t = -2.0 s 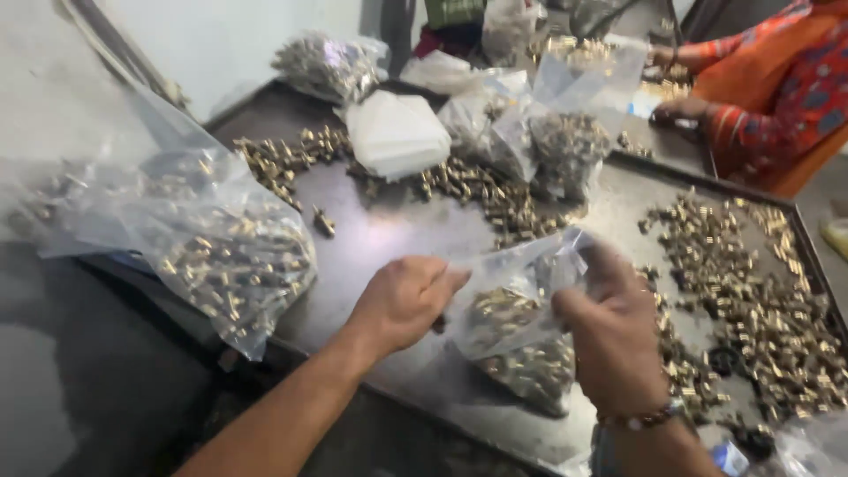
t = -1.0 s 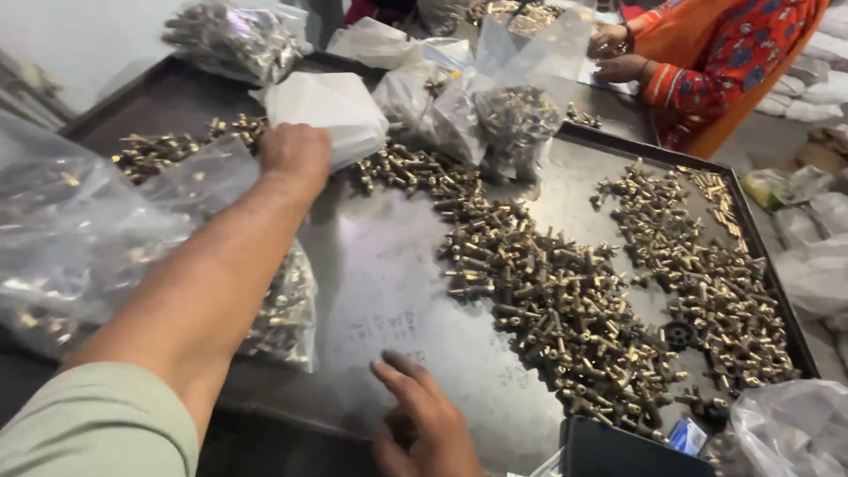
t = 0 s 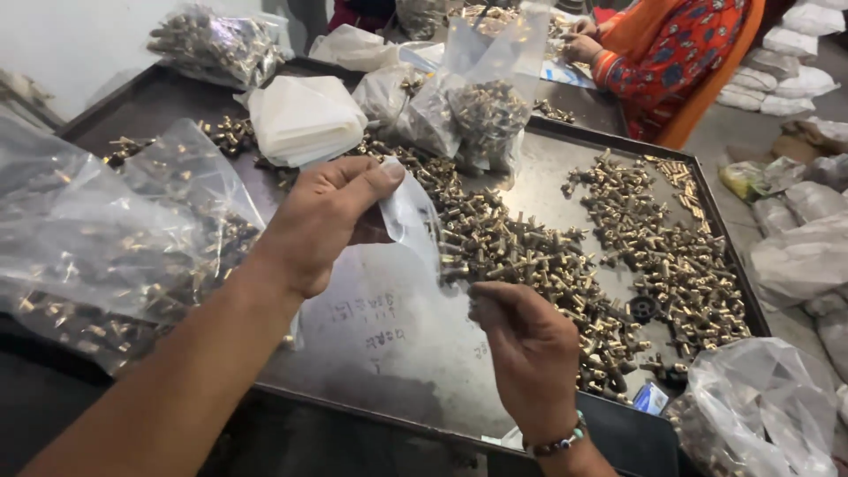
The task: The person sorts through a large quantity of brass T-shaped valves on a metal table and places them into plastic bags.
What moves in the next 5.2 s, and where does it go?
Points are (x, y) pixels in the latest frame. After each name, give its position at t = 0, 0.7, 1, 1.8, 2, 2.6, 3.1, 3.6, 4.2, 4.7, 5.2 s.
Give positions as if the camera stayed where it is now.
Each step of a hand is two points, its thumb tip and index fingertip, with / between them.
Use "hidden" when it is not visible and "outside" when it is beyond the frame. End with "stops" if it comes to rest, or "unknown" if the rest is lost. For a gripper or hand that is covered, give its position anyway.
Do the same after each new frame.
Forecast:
clear plastic packing bag: (417, 232) (412, 231) (442, 260) (448, 324) (466, 322) (609, 311) (580, 347) (527, 284) (635, 309) (559, 344) (558, 347)
flat empty clear plastic bag: (408, 216) (384, 209) (314, 179) (384, 243) (384, 243) (319, 180) (304, 185) stops
handful of brass valves: hidden hidden hidden hidden hidden hidden hidden hidden (486, 271) (428, 305) (429, 319)
left hand: (397, 177)/(408, 198) (332, 150)/(344, 168) (230, 121)/(225, 110) (429, 339)/(435, 348) (417, 315)/(431, 323) (362, 242)/(353, 214) (296, 226)/(275, 197) (612, 352)/(553, 269) (509, 297)/(501, 260) (419, 321)/(424, 281) (425, 336)/(444, 292)
right hand: (470, 311)/(478, 281) (464, 279)/(475, 282) (504, 264)/(502, 276) (443, 362)/(451, 342) (522, 348)/(519, 343) (656, 338)/(708, 338) (665, 376)/(653, 356) (550, 361)/(585, 293) (595, 358)/(608, 306) (525, 377)/(557, 335) (528, 378)/(558, 334)

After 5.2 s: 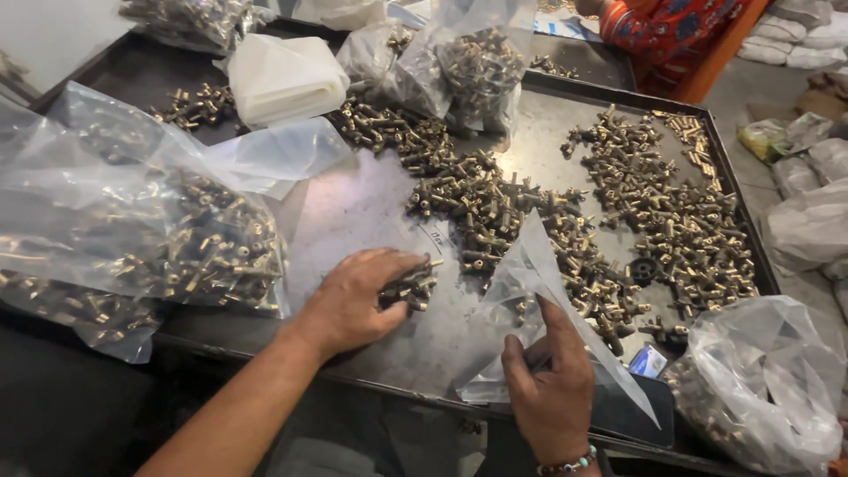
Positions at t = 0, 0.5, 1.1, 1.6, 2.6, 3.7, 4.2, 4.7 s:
clear plastic packing bag: (541, 311) (536, 307) (538, 318) (538, 319) (487, 327) (494, 295) stops
handful of brass valves: (408, 286) (400, 314) (400, 314) (421, 309) (457, 321) hidden hidden hidden
handful of brass valves: hidden hidden hidden hidden hidden (442, 197) (371, 276) (371, 276)
left hand: (402, 303)/(421, 257) (420, 218)/(422, 187) (411, 213)/(404, 197) (445, 340)/(440, 294) (453, 310)/(457, 283) (447, 209)/(445, 167) (354, 246)/(363, 215) (402, 235)/(413, 207)
right hand: (509, 343)/(541, 298) (510, 341)/(539, 298) (513, 344)/(540, 298) (515, 347)/(538, 294) (463, 357)/(475, 284) (518, 340)/(535, 298) (513, 345)/(532, 298) (515, 345)/(539, 292)

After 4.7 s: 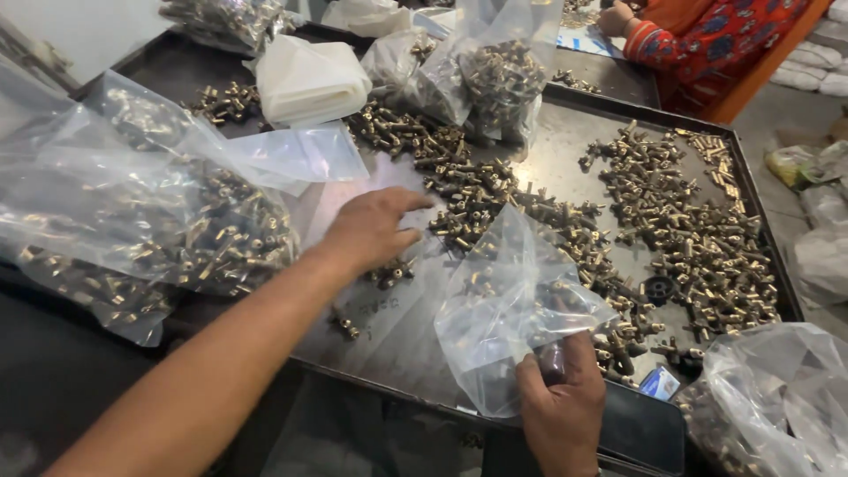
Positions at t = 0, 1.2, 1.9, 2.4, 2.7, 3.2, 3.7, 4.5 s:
clear plastic packing bag: (510, 305) (514, 309) (511, 304) (490, 288) (496, 343) (518, 299) (512, 294) (505, 291)
handful of brass valves: (384, 276) (394, 270) (416, 300) (398, 234) (521, 268) (495, 294) (494, 287) (477, 290)
handful of brass valves: hidden hidden hidden hidden hidden hidden (448, 192) (370, 267)
left hand: (414, 238)/(427, 210) (393, 265)/(406, 237) (432, 337)/(440, 294) (408, 218)/(420, 214) (550, 246)/(550, 212) (455, 184)/(449, 150) (448, 210)/(455, 202) (378, 234)/(379, 209)
right hand: (523, 355)/(551, 303) (527, 358)/(551, 309) (527, 358)/(547, 320) (519, 331)/(550, 242) (506, 301)/(531, 229) (535, 370)/(579, 301) (529, 367)/(562, 305) (516, 363)/(552, 298)

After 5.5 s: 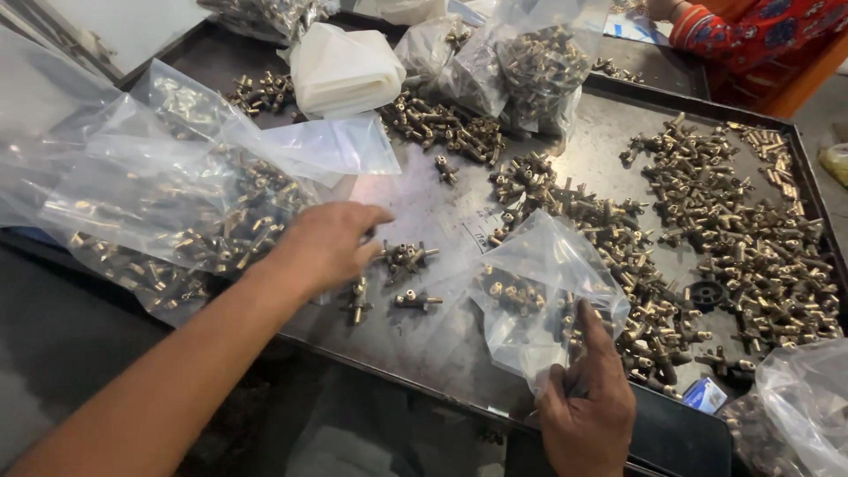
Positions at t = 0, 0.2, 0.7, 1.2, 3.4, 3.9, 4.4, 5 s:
handful of brass valves: (398, 269) (395, 272) (391, 271) (400, 272) (518, 286) (520, 289) (511, 283) (513, 282)
handful of brass valves: hidden hidden hidden hidden (447, 220) (439, 253) (439, 264) (419, 267)
left hand: (380, 254)/(392, 221) (363, 299)/(365, 266) (372, 289)/(369, 270) (395, 276)/(394, 255) (438, 245)/(459, 188) (413, 254)/(439, 225) (455, 250)/(467, 227) (414, 230)/(428, 214)
right hand: (551, 372)/(590, 304) (550, 372)/(590, 306) (546, 372)/(584, 308) (545, 373)/(586, 306) (544, 369)/(584, 307) (559, 364)/(622, 304) (550, 360)/(613, 302) (545, 354)/(606, 295)

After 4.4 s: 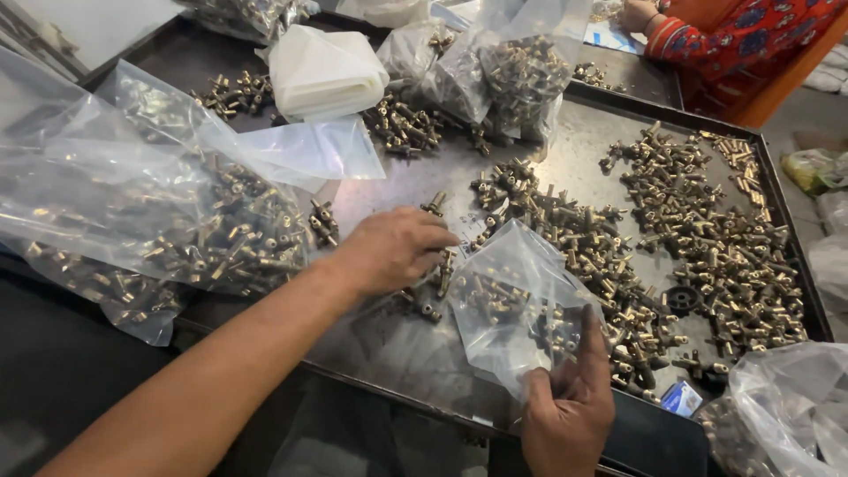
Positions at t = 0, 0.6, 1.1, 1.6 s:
handful of brass valves: (424, 276) (404, 279) (404, 285) (423, 302)
left hand: (440, 262)/(452, 240) (399, 243)/(413, 226) (401, 269)/(394, 236) (443, 327)/(439, 291)
right hand: (534, 370)/(594, 314) (529, 364)/(587, 306) (527, 369)/(582, 309) (537, 356)/(576, 274)

